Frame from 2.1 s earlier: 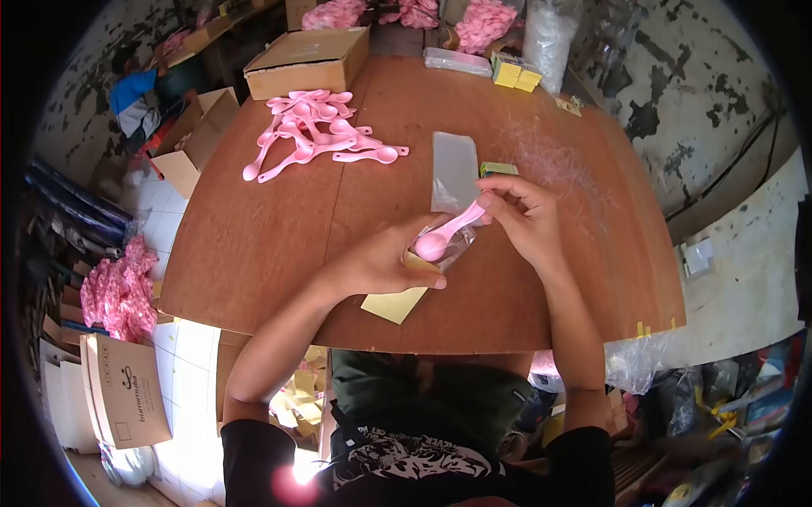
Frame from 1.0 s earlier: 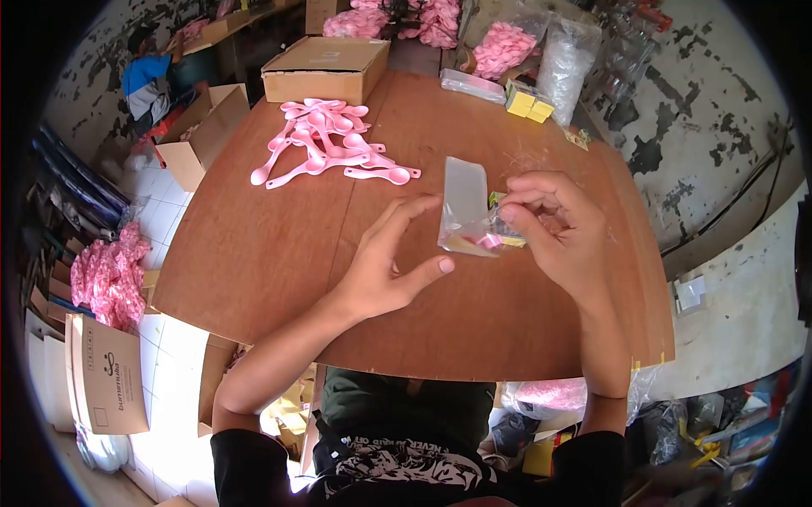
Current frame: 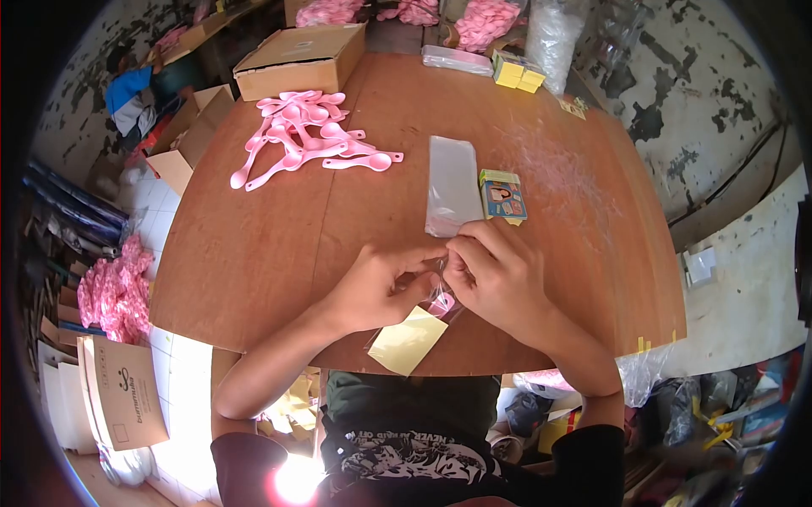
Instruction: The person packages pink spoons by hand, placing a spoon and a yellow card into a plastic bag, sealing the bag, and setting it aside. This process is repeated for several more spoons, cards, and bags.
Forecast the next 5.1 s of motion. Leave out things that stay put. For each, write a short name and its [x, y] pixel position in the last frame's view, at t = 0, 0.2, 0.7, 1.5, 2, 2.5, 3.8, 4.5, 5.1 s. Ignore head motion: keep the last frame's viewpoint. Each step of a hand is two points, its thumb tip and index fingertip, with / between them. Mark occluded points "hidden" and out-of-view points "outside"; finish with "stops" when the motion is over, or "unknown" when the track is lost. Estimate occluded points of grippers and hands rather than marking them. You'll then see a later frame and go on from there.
pink plastic spoon: [439, 307] [443, 308] [437, 262] [444, 248] [447, 252] [447, 253] hidden hidden hidden
clear plastic bag with yellow card: [416, 330] [429, 312] [422, 268] [432, 274] [435, 279] [435, 282] hidden hidden hidden
left hand: [427, 276]/[446, 249] [430, 271]/[448, 245] [408, 229]/[417, 198] [417, 239]/[421, 224] [410, 245]/[427, 241] [407, 250]/[423, 247] [262, 420]/[249, 398] [252, 95]/[245, 92] [308, 86]/[302, 85]
right hand: [461, 248]/[459, 241] [483, 239]/[486, 236] [593, 174]/[594, 164] [460, 235]/[454, 228] [472, 247]/[459, 245] [475, 248]/[461, 245] [487, 225]/[484, 221] [447, 255]/[448, 248] [444, 263]/[444, 254]

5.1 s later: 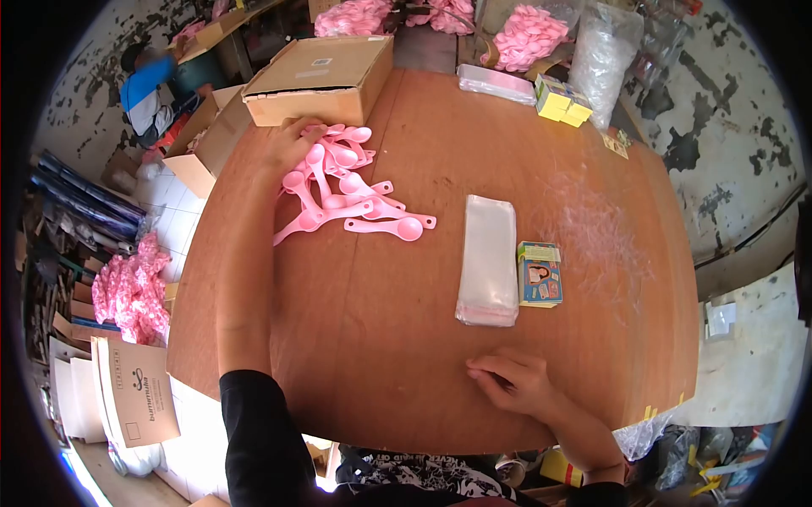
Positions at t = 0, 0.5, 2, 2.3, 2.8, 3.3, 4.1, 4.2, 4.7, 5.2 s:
pile of pink spoons: [337, 181] [364, 200] [395, 236] [398, 231] [400, 243] [391, 235] stops
pink plastic spoon: hidden hidden [418, 336] [427, 375] stops
left hand: [325, 125]/[319, 120] [356, 150]/[347, 139] [386, 151]/[371, 135] [429, 162]/[430, 157] [427, 166]/[428, 142] [457, 320]/[483, 310] [450, 320]/[468, 309] [453, 322]/[472, 307] [466, 338]/[483, 317] [470, 334]/[481, 314]
right hand: [474, 367]/[475, 362] [482, 375]/[484, 371] [472, 379]/[472, 371] [467, 380]/[466, 373] [485, 361]/[486, 352] [502, 306]/[504, 302] [500, 297]/[505, 295] [501, 295]/[505, 294] [496, 300]/[497, 296] [508, 310]/[511, 302]

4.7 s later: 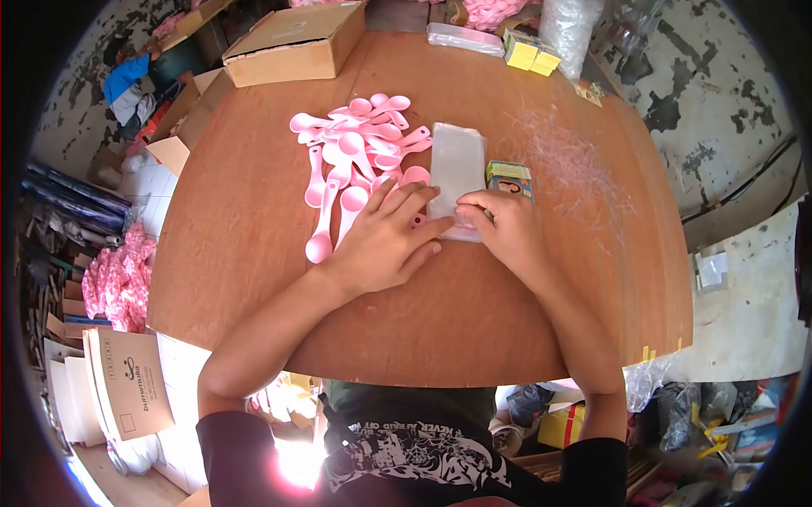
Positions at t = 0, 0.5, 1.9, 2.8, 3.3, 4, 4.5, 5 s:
clear plastic bag: [457, 177] [455, 180] [440, 242] [463, 204] [450, 234] [367, 202] [311, 199] [353, 200]
yellow card: hidden hidden [511, 194] [472, 198] [451, 234] [355, 232] [324, 242] [348, 246]
pink plastic spoon: [385, 256] [385, 256] [385, 256] [385, 256] [385, 256] [385, 256] [382, 219] [433, 180]
left hand: [433, 241]/[449, 216] [437, 235]/[446, 211] [435, 244]/[443, 220] [491, 177]/[497, 145] [517, 171]/[524, 160] [376, 177]/[378, 144] [308, 186]/[304, 159] [357, 193]/[348, 150]
right hand: [463, 205]/[464, 202] [473, 204]/[475, 196] [569, 177]/[568, 168] [524, 160]/[520, 142] [508, 200]/[494, 190] [474, 188]/[468, 169] [385, 246]/[392, 239] [464, 196]/[427, 179]

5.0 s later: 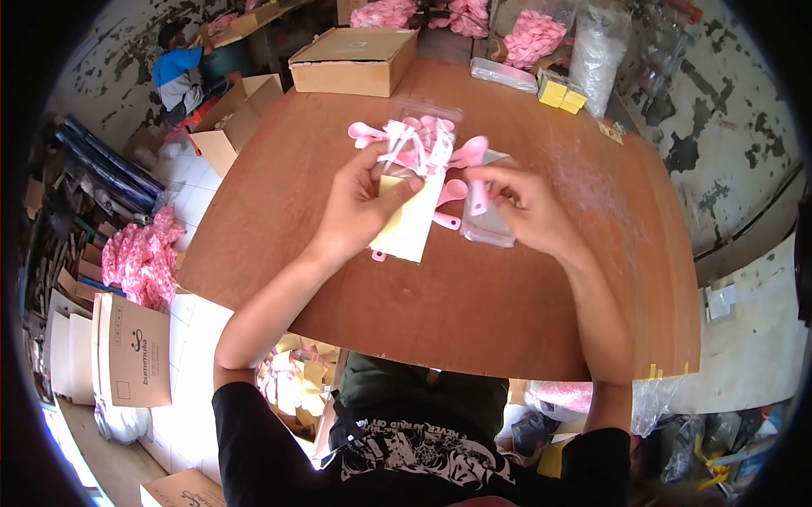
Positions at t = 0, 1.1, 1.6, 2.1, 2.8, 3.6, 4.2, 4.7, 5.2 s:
clear plastic bag: [414, 184] [466, 242] [454, 235] [498, 139] [520, 177] [517, 127] [511, 128] [506, 139] [497, 143]
yellow card: [405, 219] [451, 265] [447, 263] hidden hidden [499, 152] [506, 147] [496, 155] [489, 159]
pink plastic spoon: [477, 175] [506, 187] [462, 195] [495, 120] [502, 118] [508, 115] [518, 106] [516, 117] [511, 105]
left hand: [419, 177]/[414, 146] [471, 246]/[471, 195] [462, 237]/[461, 181] [490, 157]/[484, 105] [516, 160]/[526, 158] [505, 100]/[509, 87] [491, 110]/[498, 101] [492, 113]/[498, 108] [484, 99]/[488, 95]
right hand: [498, 196]/[471, 178] [517, 172]/[521, 160] [483, 176]/[487, 160] [513, 131]/[509, 119] [545, 153]/[543, 134] [555, 145]/[553, 121] [569, 112]/[561, 109] [627, 160]/[624, 162] [529, 113]/[526, 106]

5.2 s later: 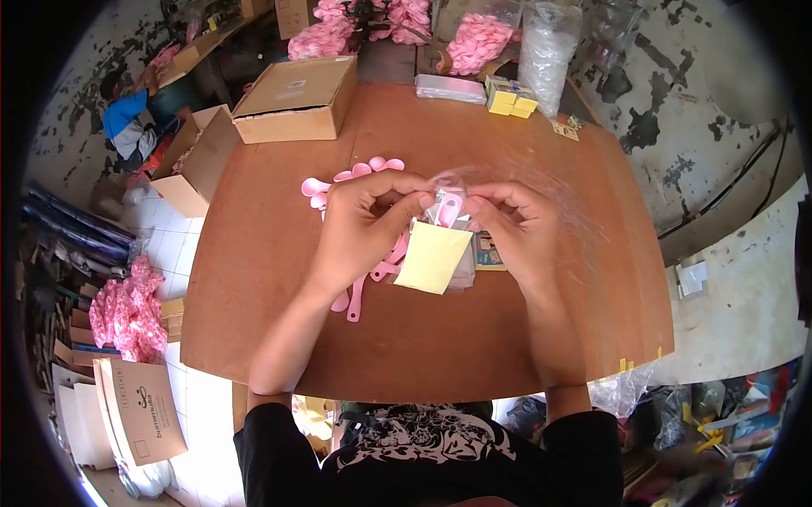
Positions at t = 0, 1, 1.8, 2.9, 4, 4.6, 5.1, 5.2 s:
clear plastic bag: [439, 238] [449, 261] [328, 397] hidden hidden hidden hidden hidden
yellow card: [433, 257] [445, 279] hidden hidden hidden hidden hidden hidden
pink plastic spoon: [448, 212] [457, 235] hidden hidden hidden hidden hidden hidden
clear plastic bag: hidden hidden [460, 236] [458, 231] [396, 176] [436, 246] [435, 253] [432, 253]
yellow card: hidden hidden hidden hidden [491, 250] [483, 197] [450, 226] [438, 238]
left hand: [422, 195]/[427, 186] [398, 222]/[431, 218] [316, 406]/[320, 378] [442, 274]/[460, 279] [398, 152]/[390, 125] [452, 239]/[450, 162] [445, 241]/[444, 165] [448, 234]/[441, 158]
right hand: [469, 200]/[466, 189] [496, 233]/[480, 222] [472, 242]/[462, 227] [465, 231]/[459, 235] [508, 258]/[510, 251] [530, 180]/[527, 165] [484, 205]/[482, 195] [471, 215]/[466, 202]

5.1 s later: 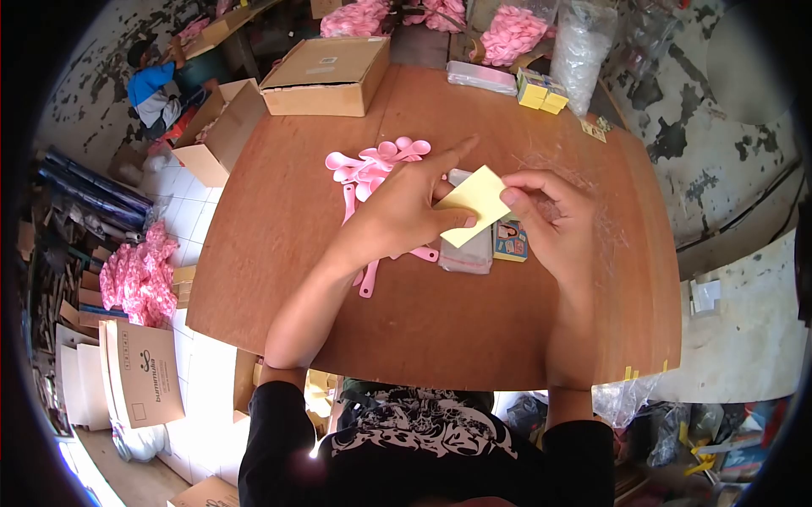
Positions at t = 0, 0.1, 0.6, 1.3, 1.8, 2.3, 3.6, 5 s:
clear plastic bag: [457, 228] [454, 228] [438, 238] [463, 220] [392, 175] [378, 159] [419, 192] [473, 231]
yellow card: [473, 205] [460, 216] [443, 234] [408, 219] [383, 208] [369, 201] [401, 227] [453, 249]
pink plastic spoon: [424, 252] [424, 252] [424, 252] [424, 252] [424, 252] [398, 247] [517, 176] [497, 203]
left hand: [467, 220]/[472, 144] [471, 213]/[469, 137] [476, 193]/[482, 182] [485, 204]/[491, 192] [415, 164]/[420, 136] [394, 150]/[391, 121] [432, 182]/[437, 156] [485, 193]/[489, 206]
right hand: [509, 188]/[508, 178] [496, 196]/[492, 183] [483, 211]/[476, 201] [460, 234]/[458, 221] [446, 197]/[455, 180] [414, 250]/[423, 242] [553, 157]/[544, 158] [512, 172]/[515, 164]

